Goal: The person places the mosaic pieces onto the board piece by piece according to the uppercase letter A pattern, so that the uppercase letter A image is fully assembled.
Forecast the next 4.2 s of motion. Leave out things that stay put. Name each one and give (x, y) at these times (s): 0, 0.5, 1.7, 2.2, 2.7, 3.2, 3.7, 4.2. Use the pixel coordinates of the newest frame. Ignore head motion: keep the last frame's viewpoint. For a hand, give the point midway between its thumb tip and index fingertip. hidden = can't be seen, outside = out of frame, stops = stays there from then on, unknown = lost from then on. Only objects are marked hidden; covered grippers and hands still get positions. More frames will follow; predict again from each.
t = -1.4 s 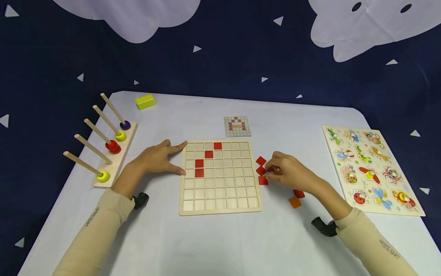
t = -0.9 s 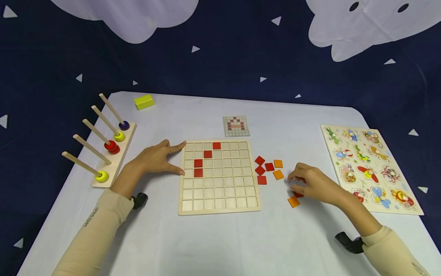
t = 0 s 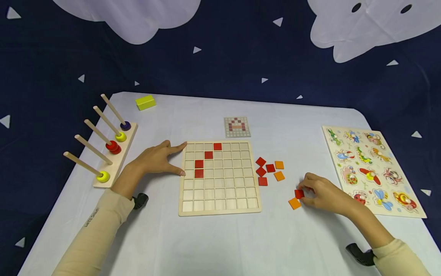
red square mosaic tile: (299, 194) (296, 190) (248, 177) (236, 179) (224, 182) (210, 182) (201, 183) (198, 185)
right hand: (300, 197) (297, 193) (249, 181) (238, 183) (226, 186) (213, 187) (204, 187) (201, 188)

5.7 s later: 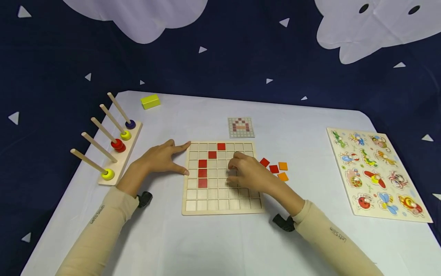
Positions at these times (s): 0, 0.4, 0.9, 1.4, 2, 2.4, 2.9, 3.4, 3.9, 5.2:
red square mosaic tile: (274, 169) (274, 169) (274, 169) (274, 169) (273, 169) (268, 165) (253, 162) (243, 159) (235, 159) (232, 156)
right hand: (229, 176) (258, 165) (280, 165) (276, 170) (275, 172) (271, 169) (254, 164) (243, 161) (236, 162) (234, 160)

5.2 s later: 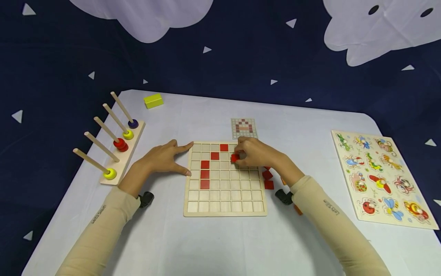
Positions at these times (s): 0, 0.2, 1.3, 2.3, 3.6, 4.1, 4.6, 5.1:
red square mosaic tile: (267, 165) (267, 165) (267, 165) (267, 165) (267, 163) (259, 162) (251, 162) (245, 164)
right hand: (236, 161) (237, 160) (235, 158) (253, 158) (269, 167) (261, 165) (253, 165) (247, 167)

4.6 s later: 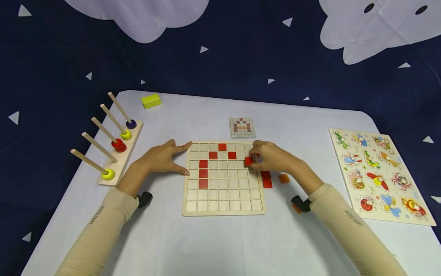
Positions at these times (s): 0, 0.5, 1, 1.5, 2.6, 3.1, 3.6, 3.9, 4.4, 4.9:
red square mosaic tile: (266, 175) (266, 175) (266, 175) (266, 175) (266, 175) (266, 174) (267, 174) (264, 172) (250, 172) (244, 173)
right hand: (251, 164) (245, 166) (243, 166) (244, 167) (265, 172) (269, 175) (270, 176) (266, 176) (253, 174) (246, 175)

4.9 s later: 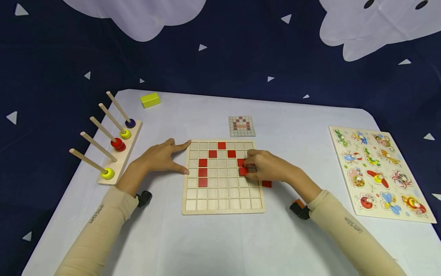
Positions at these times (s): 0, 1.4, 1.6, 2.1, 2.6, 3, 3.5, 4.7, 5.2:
red square mosaic tile: (267, 183) (267, 183) (267, 183) (267, 182) (267, 182) (264, 179) (252, 179) (244, 181) (243, 181)
right hand: (246, 173) (256, 176) (263, 179) (268, 185) (268, 185) (265, 183) (252, 183) (245, 185) (245, 183)

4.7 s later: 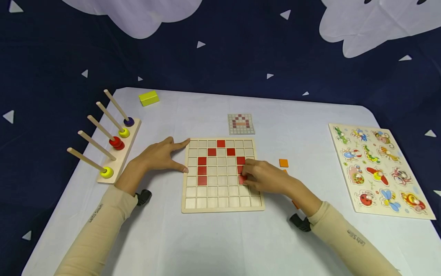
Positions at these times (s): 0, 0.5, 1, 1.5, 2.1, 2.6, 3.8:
orange square mosaic tile: (283, 163) (283, 163) (284, 162) (284, 162) (283, 162) (280, 160) (231, 164)
right hand: (245, 183) (244, 181) (268, 172) (284, 165) (285, 164) (282, 163) (232, 169)

